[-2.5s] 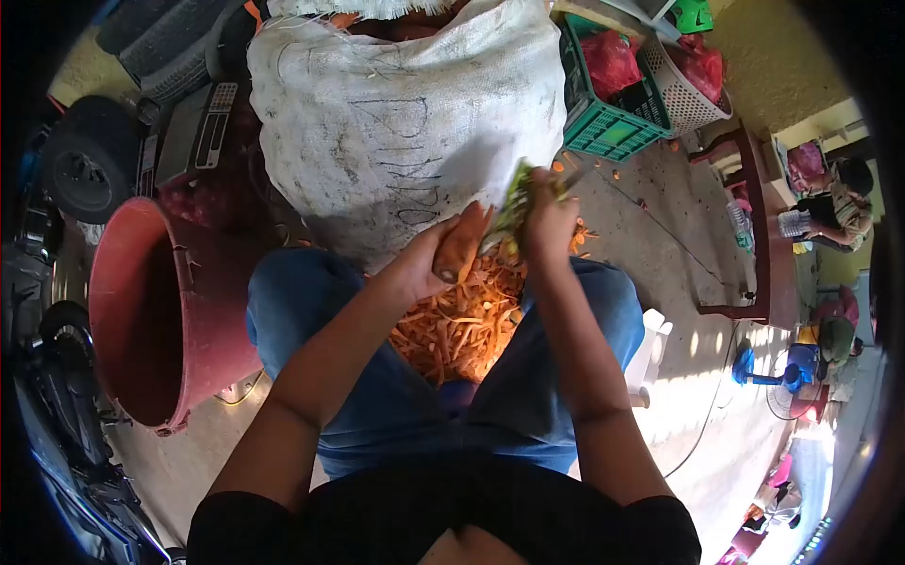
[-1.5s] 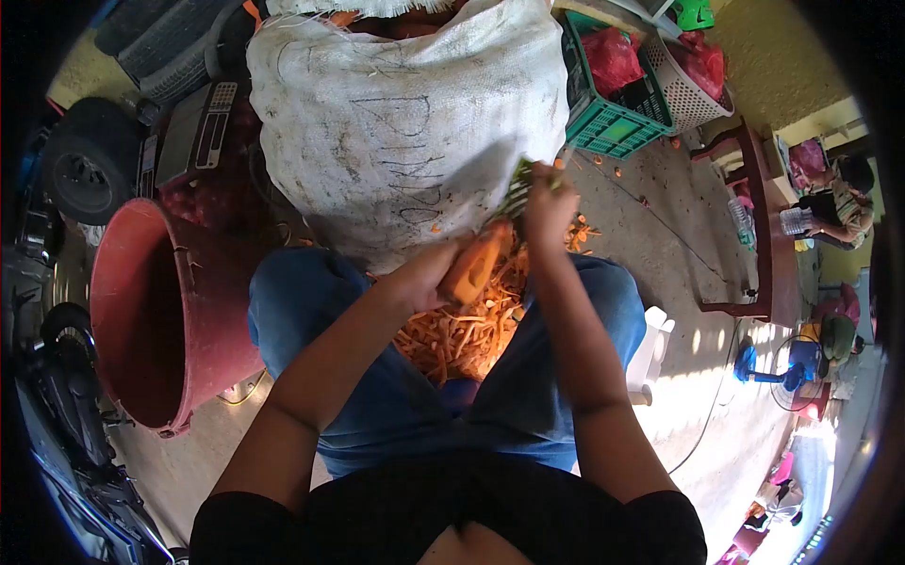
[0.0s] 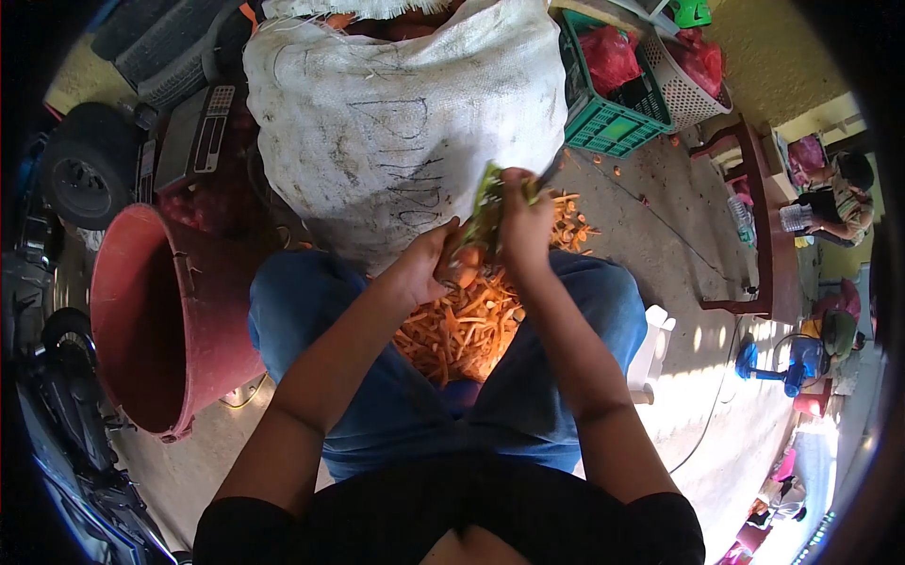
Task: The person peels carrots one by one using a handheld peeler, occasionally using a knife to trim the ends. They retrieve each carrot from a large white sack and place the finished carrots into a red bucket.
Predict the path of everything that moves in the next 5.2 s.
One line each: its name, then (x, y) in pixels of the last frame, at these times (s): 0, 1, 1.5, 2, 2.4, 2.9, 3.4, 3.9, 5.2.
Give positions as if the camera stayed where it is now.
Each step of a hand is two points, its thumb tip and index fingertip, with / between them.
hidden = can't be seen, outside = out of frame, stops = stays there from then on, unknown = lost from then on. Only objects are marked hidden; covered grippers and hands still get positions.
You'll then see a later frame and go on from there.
slender carrot: (465, 260) (468, 260) (454, 249) (485, 268) (454, 259) (466, 252) (466, 262) (453, 257) (467, 248)
green handheld peeler: (484, 215) (490, 206) (472, 224) (551, 188) (464, 227) (549, 186) (528, 189) (467, 227) (547, 188)
small paring knife: (542, 181) (534, 185) (524, 185) (593, 172) (512, 196) (595, 175) (580, 168) (519, 188) (594, 175)
left hand: (459, 218)/(488, 238) (465, 229)/(485, 245) (443, 215)/(469, 220) (469, 232)/(491, 250) (446, 212)/(475, 219) (467, 218)/(488, 234) (465, 225)/(489, 247) (449, 213)/(475, 222) (463, 213)/(484, 233)
right hand: (512, 172)/(499, 182) (519, 167)/(515, 177) (494, 178)/(489, 186) (581, 156)/(572, 162) (490, 180)/(486, 187) (583, 161)/(569, 163) (560, 160)/(548, 166) (491, 181)/(488, 185) (578, 161)/(564, 165)

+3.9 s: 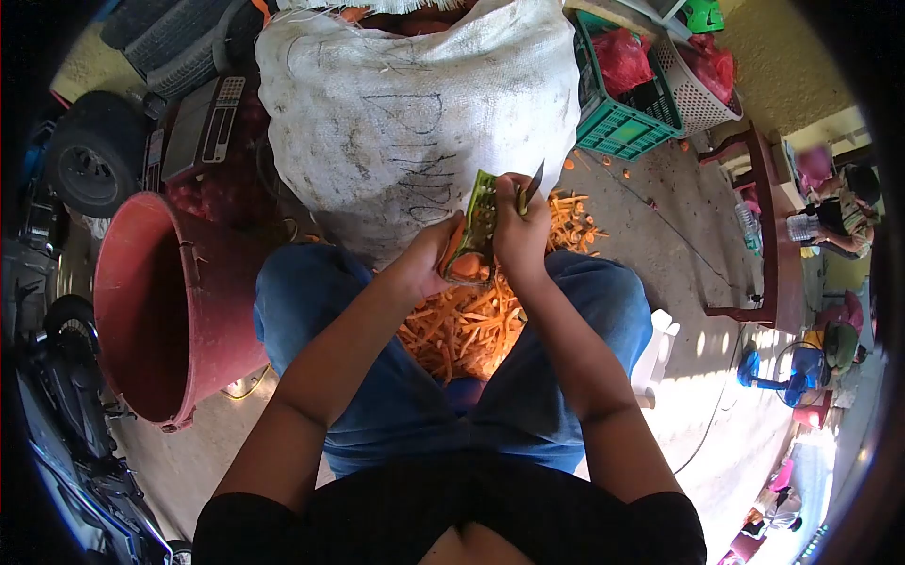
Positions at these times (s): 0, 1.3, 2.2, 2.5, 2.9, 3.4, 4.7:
slender carrot: (462, 254) (477, 245) (475, 216) (515, 321) (506, 254) (476, 216) (488, 234)
green handheld peeler: (478, 225) (558, 188) (513, 259) (498, 238) (497, 248) (495, 263) (504, 271)
small paring knife: (532, 188) (606, 177) (511, 212) (486, 199) (478, 198) (507, 208) hidden
left hand: (460, 210)/(486, 220) (475, 210)/(495, 232) (488, 234)/(478, 203) (514, 326)/(527, 284) (512, 273)/(526, 242) (477, 248)/(469, 210) (490, 261)/(496, 224)
right hand: (504, 179)/(501, 184) (590, 163)/(576, 166) (495, 215)/(492, 211) (491, 213)/(499, 213) (463, 235)/(459, 227) (498, 217)/(498, 205) (488, 224)/(491, 219)

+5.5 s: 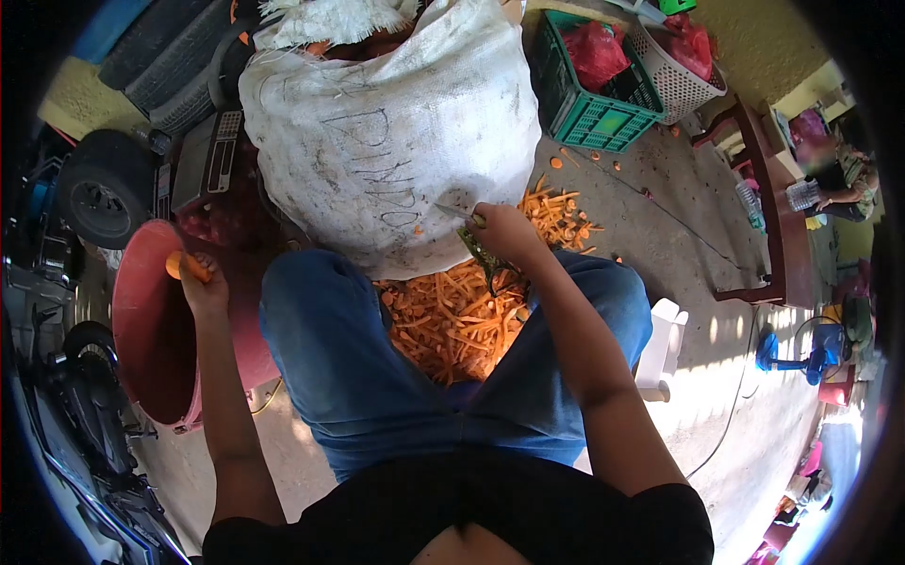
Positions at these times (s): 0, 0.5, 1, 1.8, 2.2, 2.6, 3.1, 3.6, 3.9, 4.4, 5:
thick carrot: hidden hidden hidden hidden hidden hidden hidden hidden hidden (354, 45) (326, 51)
small paring knife: (461, 213) (457, 215) (452, 226) (447, 225) (446, 224) (445, 224) (441, 223) (444, 218) (446, 222) (446, 217) (436, 216)
left hand: (179, 254)/(187, 251) (181, 228)/(202, 214) (349, 166)/(358, 169) (306, 55)/(294, 39) (323, 53)/(315, 55) (348, 46)/(332, 57) (335, 75)/(333, 70) (337, 73)/(332, 71) (339, 73)/(335, 75) (344, 59)/(340, 47) (394, 51)/(383, 57)
right hand: (471, 227)/(480, 218) (471, 228)/(479, 221) (471, 238)/(478, 228) (467, 233)/(475, 226) (463, 231)/(472, 224) (466, 233)/(472, 222) (460, 232)/(464, 217) (465, 230)/(472, 215) (467, 232)/(472, 217) (467, 229)/(472, 217) (457, 225)/(461, 211)

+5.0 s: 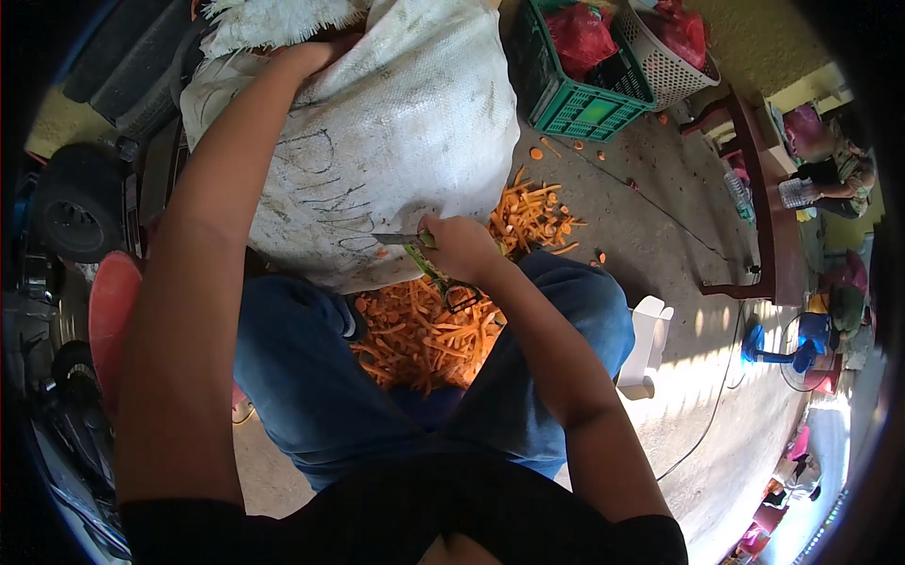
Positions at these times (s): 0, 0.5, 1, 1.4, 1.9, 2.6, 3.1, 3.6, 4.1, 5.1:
thick carrot: (264, 59) (207, 89) (383, 296) (399, 298) (409, 328) (414, 345) (401, 316) (386, 302) (417, 342) (387, 309)
green handheld peeler: (436, 274) (459, 245) (470, 239) (401, 285) (498, 208) (503, 206) (392, 288) (449, 243) (505, 200) (414, 272)
small paring knife: (402, 239) (457, 220) (520, 200) (452, 227) (533, 184) (540, 183) (437, 240) (521, 205) (553, 181) (481, 219)
left hand: (351, 46)/(340, 53) (208, 82)/(204, 60) (365, 257)/(410, 279) (376, 259)/(422, 263) (400, 280)/(439, 299) (409, 294)/(438, 304) (388, 260)/(417, 270) (381, 266)/(417, 283) (412, 296)/(437, 305) (387, 272)/(423, 278)
right hand: (425, 249)/(429, 232) (447, 216)/(454, 205) (488, 195)/(475, 200) (408, 235)/(412, 249) (517, 177)/(512, 201) (524, 170)/(520, 186) (401, 241)/(414, 254) (479, 194)/(467, 216) (533, 165)/(522, 180) (434, 217)/(433, 242)

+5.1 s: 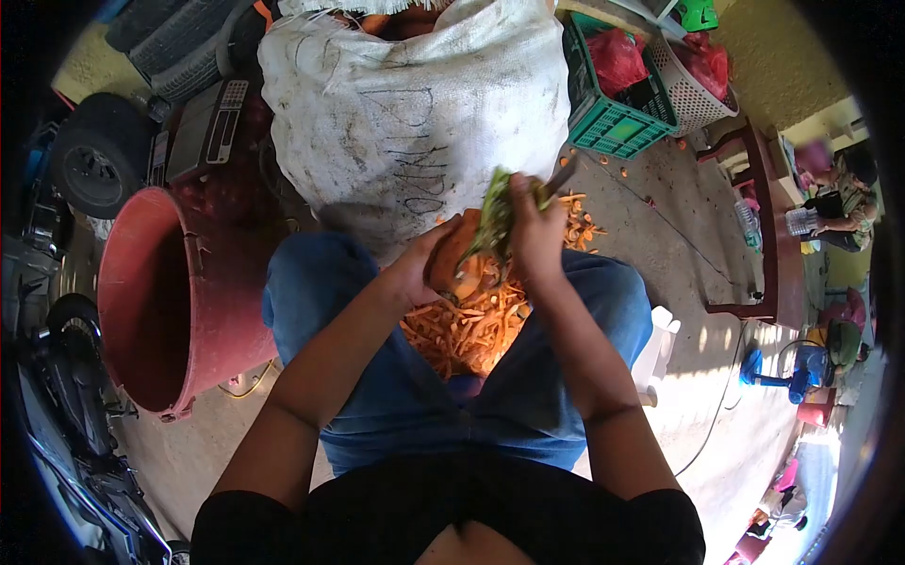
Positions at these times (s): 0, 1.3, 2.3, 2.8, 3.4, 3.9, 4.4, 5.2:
thick carrot: (455, 257) (468, 275) (478, 303) (461, 275) (454, 253) (454, 254) (461, 267) (458, 253)
green handheld peeler: (492, 222) (524, 191) (561, 184) (465, 235) (509, 202) (482, 224) (468, 228) (499, 204)
small paring knife: (556, 182) (577, 161) (605, 173) (502, 186) (562, 167) (539, 178) (512, 182) (551, 167)
left hand: (462, 222)/(492, 233) (463, 235)/(490, 254) (492, 261)/(500, 271) (452, 228)/(476, 236) (444, 213)/(468, 229) (451, 219)/(477, 222) stops
right hand: (518, 175)/(511, 198) (551, 160)/(543, 170) (587, 156)/(577, 169) (477, 188)/(480, 207) (532, 161)/(521, 171) (506, 177)/(495, 197) (485, 182)/(485, 197) (525, 162)/(513, 178)

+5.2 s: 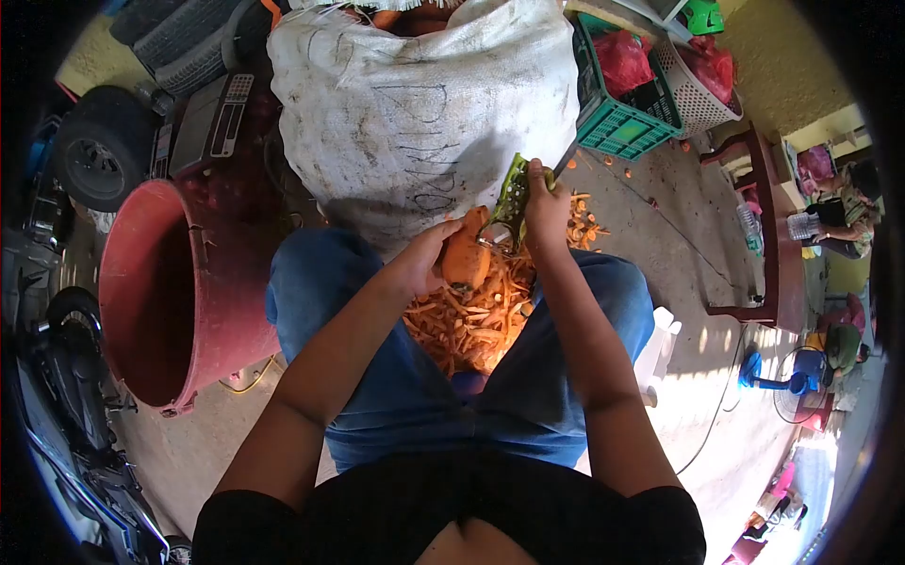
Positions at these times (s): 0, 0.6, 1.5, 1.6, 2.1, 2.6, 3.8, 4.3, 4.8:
thick carrot: (467, 250) (469, 264) (477, 254) (475, 251) (463, 257) (463, 248) (472, 278) (457, 240) (467, 257)
green handheld peeler: (509, 202) (476, 228) (552, 179) (536, 185) (472, 223) (498, 208) (567, 180) (500, 207) (478, 221)
small paring knife: (561, 167) (519, 182) (590, 170) (584, 168) (511, 191) (558, 172) (611, 168) (559, 164) (528, 177)
left hand: (459, 216)/(480, 221) (461, 221)/(484, 231) (476, 218)/(496, 231) (474, 215)/(498, 232) (457, 212)/(483, 219) (465, 213)/(488, 229) (474, 234)/(496, 257) (448, 206)/(468, 210) (460, 211)/(486, 222)
right hand: (535, 161)/(523, 177) (496, 180)/(494, 199) (579, 156)/(564, 168) (566, 154)/(549, 167) (495, 181)/(494, 191) (525, 165)/(511, 181) (596, 153)/(581, 165) (531, 162)/(516, 182) (497, 176)/(497, 199)

